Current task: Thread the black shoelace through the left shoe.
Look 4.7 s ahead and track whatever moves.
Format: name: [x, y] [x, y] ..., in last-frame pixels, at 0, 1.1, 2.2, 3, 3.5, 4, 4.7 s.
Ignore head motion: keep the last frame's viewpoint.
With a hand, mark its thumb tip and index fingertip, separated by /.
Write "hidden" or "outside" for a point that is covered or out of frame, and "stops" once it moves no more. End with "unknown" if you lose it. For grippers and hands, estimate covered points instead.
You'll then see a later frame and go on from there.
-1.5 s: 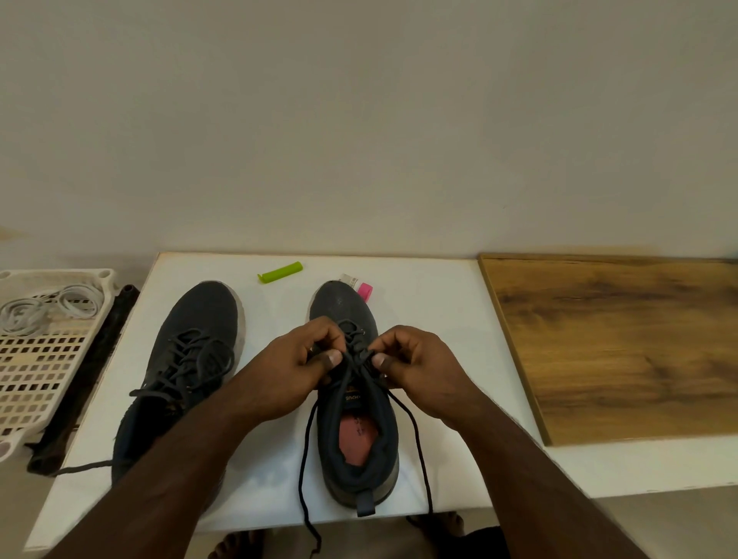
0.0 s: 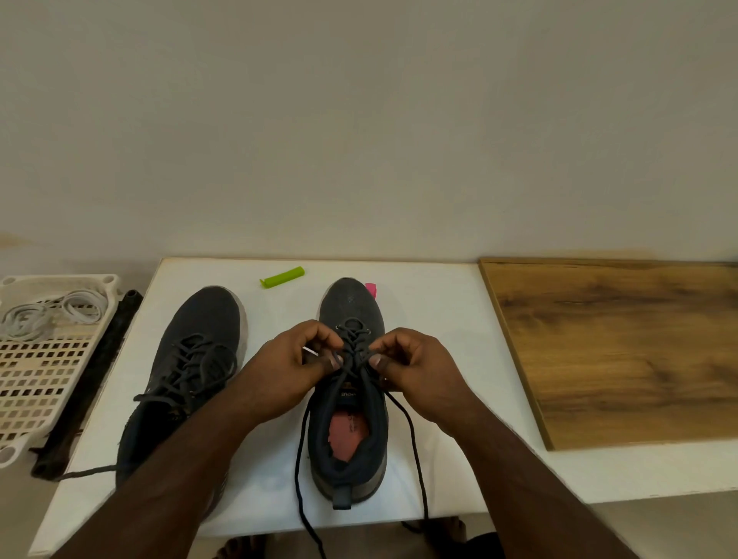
dark grey sneaker: [348, 394] [354, 458] stops
black shoelace: [355, 360] [347, 379] [431, 482] [395, 286] [390, 275] [369, 262] [372, 290]
left hand: [336, 358]/[338, 351] [309, 395]/[310, 400] [245, 267]/[329, 221] [383, 9]/[407, 35] [386, 24]/[409, 48] [369, 28]/[406, 45] [398, 124]/[445, 148]
right hand: [376, 357]/[374, 356] [404, 393]/[397, 387] [571, 178]/[509, 189] [413, 64]/[420, 55] [409, 60]/[389, 38] [438, 27]/outside outside

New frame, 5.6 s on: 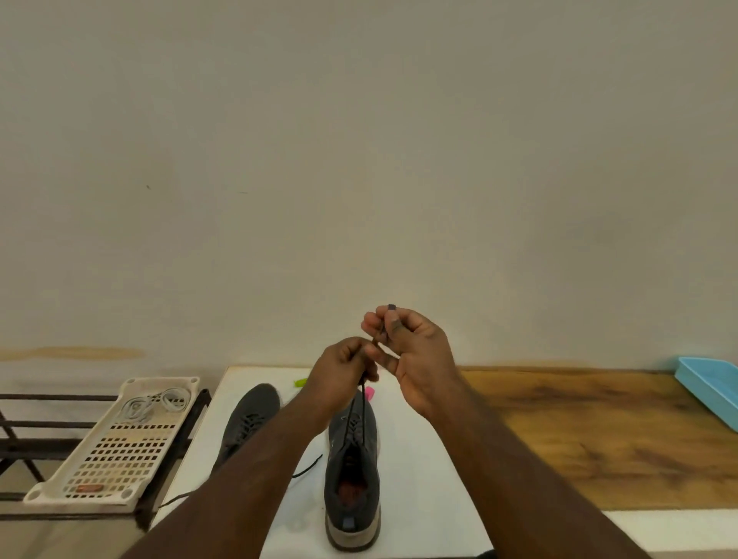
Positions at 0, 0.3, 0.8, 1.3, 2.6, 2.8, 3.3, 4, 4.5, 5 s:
black shoelace: [363, 392] [375, 396] [367, 404] [356, 431] [359, 435] [359, 443] [355, 435] [352, 431] [348, 432] [251, 433]
left hand: [372, 351]/[385, 363] [373, 398]/[379, 399] [364, 408]/[374, 410] [360, 439]/[365, 429] [357, 442]/[366, 441] [357, 452]/[365, 450] [354, 463]/[352, 457] [350, 463]/[347, 453] [350, 471]/[343, 453] [301, 444]/[309, 430]
right hand: [385, 315]/[374, 315] [390, 389]/[392, 393] [375, 386]/[361, 390] [371, 442]/[375, 443] [368, 450]/[360, 453] [365, 459]/[360, 464] [361, 450]/[372, 440] [362, 453]/[372, 446] [363, 454]/[374, 455] [369, 468]/[378, 456]

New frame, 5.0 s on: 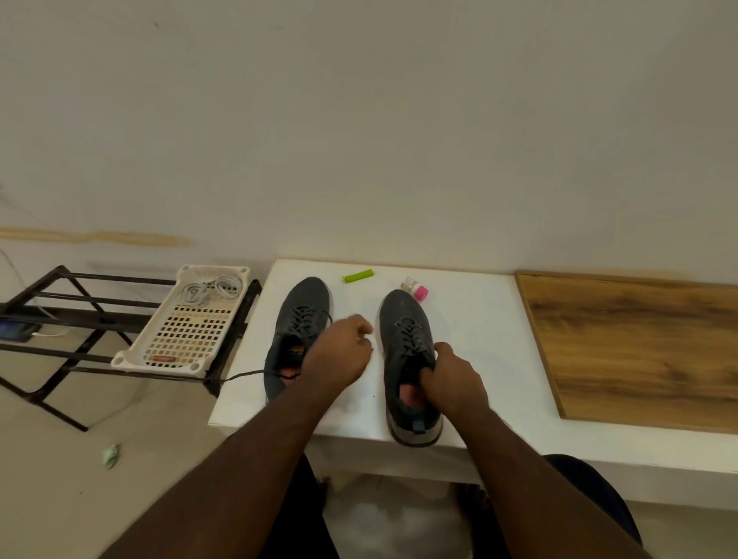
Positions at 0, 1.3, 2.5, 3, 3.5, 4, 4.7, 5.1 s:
dark grey sneaker: [408, 363] [301, 388] [300, 340] stops
dark grey sneaker: [297, 334] [292, 285] [405, 386] stops
black shoelace: [302, 322] [290, 244] [412, 360] [436, 366] [450, 322] [440, 281] [434, 269] [434, 269]
left hand: [354, 338]/[361, 325] [249, 295]/[259, 284] [390, 363]/[390, 356] [389, 284]/[416, 289] [396, 232]/[414, 234] [427, 196]/[430, 195] [439, 182]/[447, 182] [437, 182]/[447, 184]
right hand: [423, 365]/[432, 355] [328, 361]/[331, 341] [472, 331]/[455, 341] [481, 258]/[466, 261] [475, 228]/[457, 231] [451, 203]/[451, 195] [450, 196]/[443, 193] [448, 196]/[444, 191]

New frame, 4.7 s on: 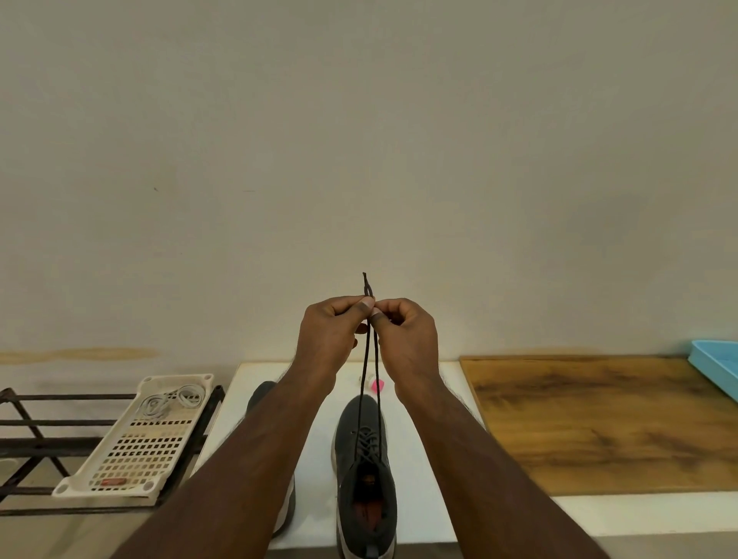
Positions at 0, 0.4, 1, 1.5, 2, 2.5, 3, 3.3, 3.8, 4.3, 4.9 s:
dark grey sneaker: [364, 478] [364, 478] [364, 478] [364, 478] [364, 478] [367, 470] [367, 472] [369, 461] [374, 464] [370, 463] [364, 460]
black shoelace: [372, 363] [372, 363] [366, 445] [365, 448] [365, 445] [367, 439] [369, 442] [369, 434] stops
left hand: [367, 298]/[373, 297] [365, 299]/[374, 299] [326, 329]/[333, 316] [340, 436]/[345, 439] [353, 430]/[360, 429] [354, 426]/[358, 421] [357, 431]/[364, 430] [356, 423]/[361, 423] [358, 423]/[361, 424] [356, 420]/[362, 420] [354, 427]/[359, 421]
right hand: [377, 307]/[371, 306] [376, 308]/[371, 305] [401, 335]/[396, 335] [395, 436]/[389, 436] [380, 433]/[372, 435] [381, 421]/[378, 417] [381, 428]/[377, 430] [383, 419]/[378, 422] [382, 421]/[378, 425] stops

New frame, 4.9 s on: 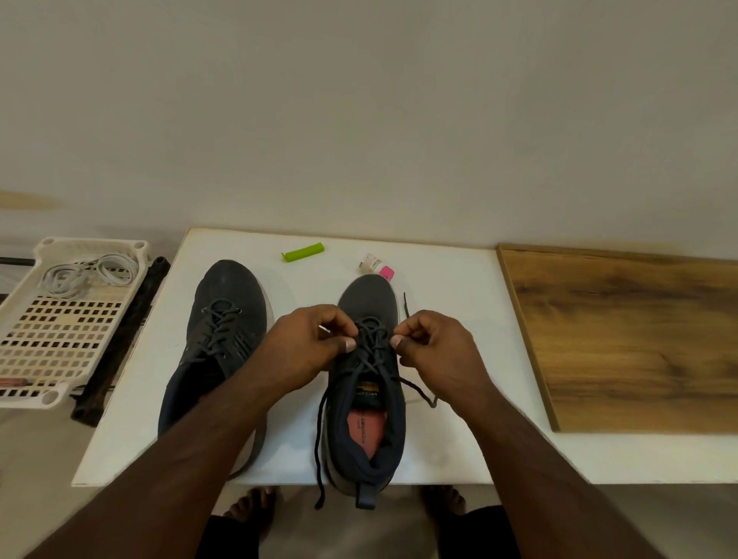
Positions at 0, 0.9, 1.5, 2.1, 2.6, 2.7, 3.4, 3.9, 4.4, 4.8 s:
dark grey sneaker: [366, 390] [363, 386] [363, 385] [361, 384] [360, 384] [361, 383] [359, 383] [361, 373] stops
left hand: [352, 342]/[360, 334] [355, 335]/[364, 338] [350, 327]/[357, 331] [351, 328]/[355, 332] [350, 352]/[361, 350] [351, 346]/[361, 346] [349, 341]/[354, 340] stops
right hand: [392, 340]/[390, 340] [385, 344]/[381, 346] [382, 341]/[378, 343] [383, 333]/[381, 338] [382, 356]/[376, 348] [384, 352]/[378, 354] [386, 349]/[378, 348] [387, 341]/[377, 336] [385, 341]/[379, 340] [386, 339]/[382, 339]

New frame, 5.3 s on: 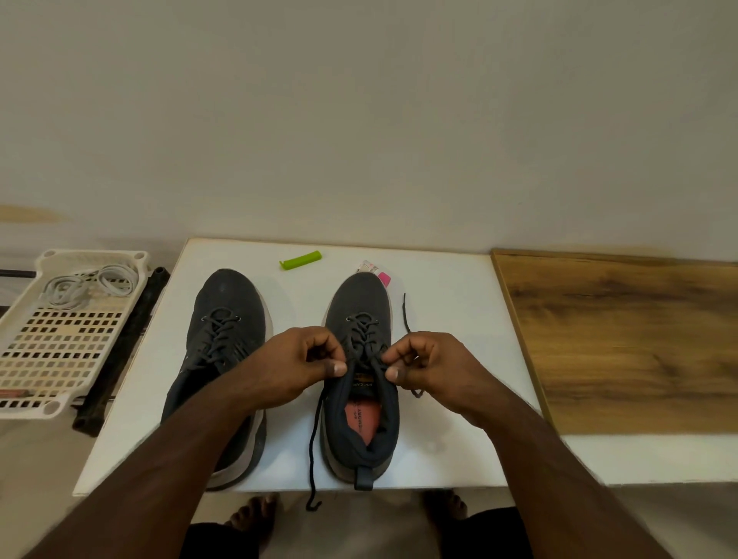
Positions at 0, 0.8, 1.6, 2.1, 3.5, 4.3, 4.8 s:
black shoelace: [362, 349] [363, 349] [442, 364] [468, 324] [425, 233] [413, 274] [372, 281]
left hand: [343, 364]/[340, 365] [319, 371]/[320, 381] [336, 202]/[383, 215] [359, 18]/[423, 41] outside outside/[501, 40] [413, 67]/[470, 122]
right hand: [387, 374]/[385, 364] [405, 376]/[402, 379] [579, 156]/[499, 145] [550, 25]/[509, 24] outside outside outside

